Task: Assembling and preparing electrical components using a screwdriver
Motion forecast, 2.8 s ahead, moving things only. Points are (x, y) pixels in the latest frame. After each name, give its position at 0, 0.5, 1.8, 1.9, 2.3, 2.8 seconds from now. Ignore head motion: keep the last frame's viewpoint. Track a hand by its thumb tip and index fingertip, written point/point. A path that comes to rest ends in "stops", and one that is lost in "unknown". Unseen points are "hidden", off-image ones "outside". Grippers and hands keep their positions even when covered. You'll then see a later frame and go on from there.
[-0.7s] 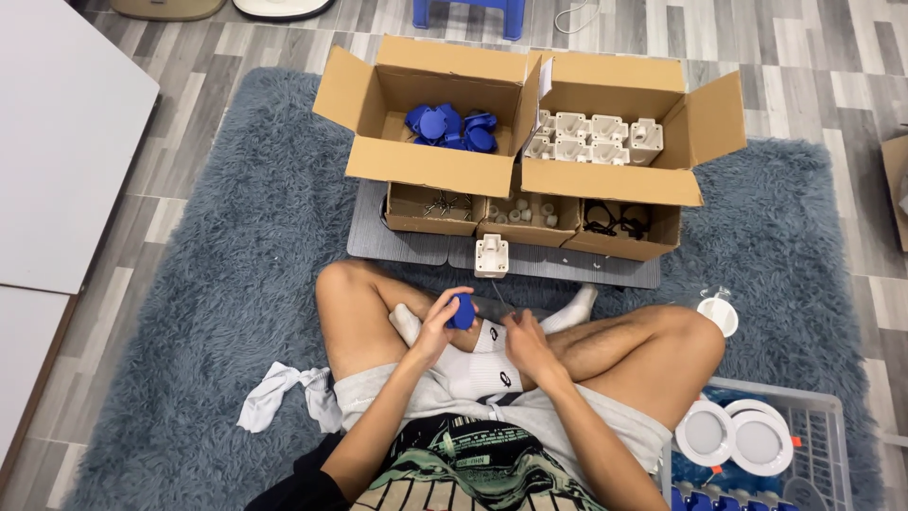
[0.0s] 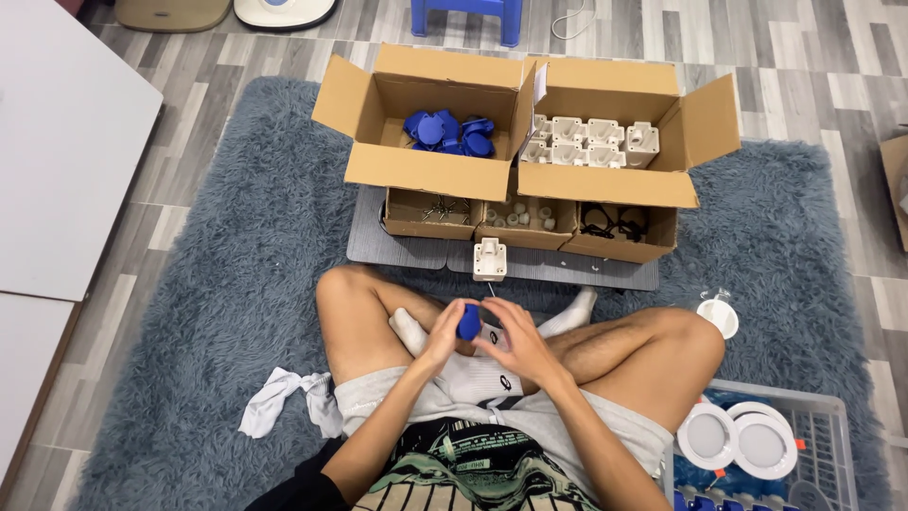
blue socket with hinged lid: (468, 322) (476, 335) (474, 339) stops
left hand: (458, 301)/(477, 303) (468, 304)/(489, 324) (471, 304)/(488, 334) (469, 304)/(488, 331) (470, 305)/(489, 326) (473, 308)/(494, 336)
right hand: (475, 343)/(480, 304) (488, 331)/(483, 316) (493, 324)/(485, 317) (484, 334)/(479, 319) (471, 348)/(480, 316) (511, 306)/(499, 320)

